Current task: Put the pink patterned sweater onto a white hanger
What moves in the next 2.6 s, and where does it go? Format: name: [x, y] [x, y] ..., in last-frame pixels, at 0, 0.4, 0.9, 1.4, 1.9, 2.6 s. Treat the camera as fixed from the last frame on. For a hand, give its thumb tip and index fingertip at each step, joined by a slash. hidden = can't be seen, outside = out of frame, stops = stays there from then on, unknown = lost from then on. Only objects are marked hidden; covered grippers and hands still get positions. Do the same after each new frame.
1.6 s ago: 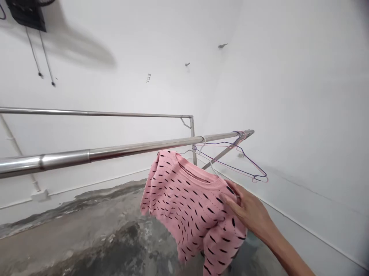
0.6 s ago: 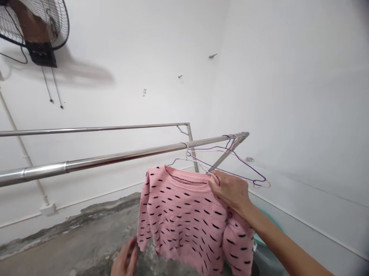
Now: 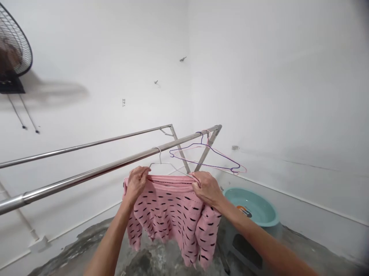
pink sweater with black dashes: [171, 211] [175, 215] [173, 213] [176, 215] [174, 218] [169, 215]
white hanger: [163, 166] [168, 167] [168, 167] [172, 170] stops
right hand: [196, 182]/[189, 177] [213, 183]/[211, 177] [214, 187]/[211, 185] [218, 189]/[216, 196] [213, 196]/[212, 201] [213, 193]/[213, 191]

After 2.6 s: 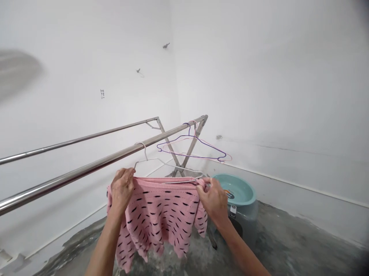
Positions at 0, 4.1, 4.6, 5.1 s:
pink sweater with black dashes: [159, 215] hidden hidden outside
white hanger: [159, 166] [169, 170] [183, 151] [186, 156]
right hand: [201, 185]/[202, 182] [169, 180]/[166, 175] [196, 164]/[192, 161] [197, 182]/[195, 172]

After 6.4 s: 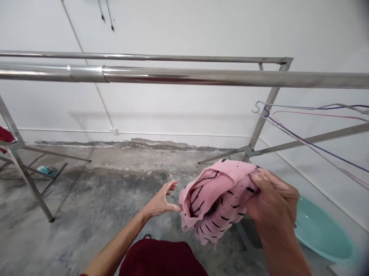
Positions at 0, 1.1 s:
pink sweater with black dashes: [219, 199] [207, 198]
left hand: [182, 212]/[178, 183] [172, 190]/[172, 193]

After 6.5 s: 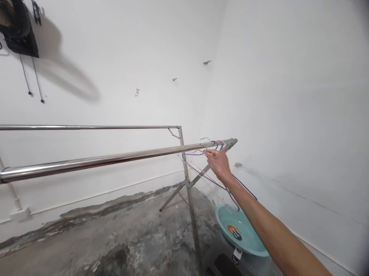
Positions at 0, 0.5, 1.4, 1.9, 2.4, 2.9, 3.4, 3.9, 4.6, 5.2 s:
white hanger: [210, 163] hidden hidden outside outside outside outside outside outside outside

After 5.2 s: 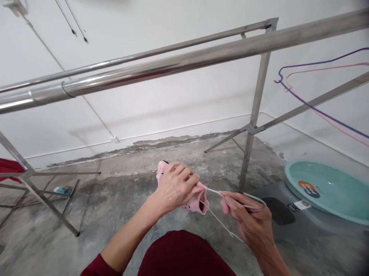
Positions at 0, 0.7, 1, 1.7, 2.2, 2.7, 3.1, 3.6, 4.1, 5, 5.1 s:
pink sweater with black dashes: [187, 195] [180, 202] [180, 202] [187, 204] [187, 202] [184, 203] [184, 202] [185, 193] [189, 203] [177, 199] [179, 202]
white hanger: [214, 201] [209, 183] [213, 187] [188, 182] [191, 181] [190, 184] [181, 179] [159, 163] [165, 166] [169, 173] [169, 172]
left hand: [202, 188]/[196, 180] [187, 176]/[186, 177] [185, 181]/[185, 180] [165, 186]/[167, 183] [167, 185]/[170, 183] [166, 186]/[170, 185] [158, 183]/[160, 184] [140, 170]/[141, 172] [146, 172]/[145, 176] [147, 174]/[150, 178] [146, 175]/[150, 178]
right hand: [226, 199]/[220, 195] [214, 213]/[214, 208] [204, 203]/[202, 205] [249, 200]/[242, 199] [242, 203]/[235, 203] [231, 201]/[226, 198] [237, 194]/[236, 181] [242, 205]/[233, 198] [245, 196]/[241, 198] [220, 186]/[214, 181] [219, 185]/[212, 179]

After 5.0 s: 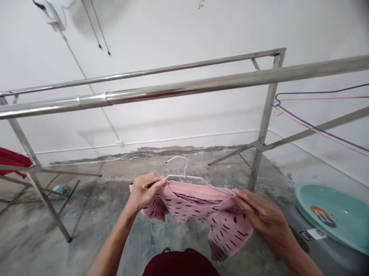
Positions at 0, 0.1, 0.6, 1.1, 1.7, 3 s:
pink sweater with black dashes: [193, 209] [195, 212] [183, 206] [184, 206] [189, 211] [189, 211]
white hanger: [186, 181] [185, 180] [189, 183] [194, 187] [191, 183] [184, 180]
left hand: [164, 180]/[166, 184] [163, 181]/[166, 185] [165, 184]/[167, 186] [170, 188]/[172, 191] [168, 181]/[170, 185] [164, 182]/[166, 185]
right hand: [239, 201]/[232, 194] [237, 199]/[230, 192] [232, 196]/[230, 196] [220, 192]/[219, 194] [227, 193]/[220, 191] [239, 196]/[232, 194]

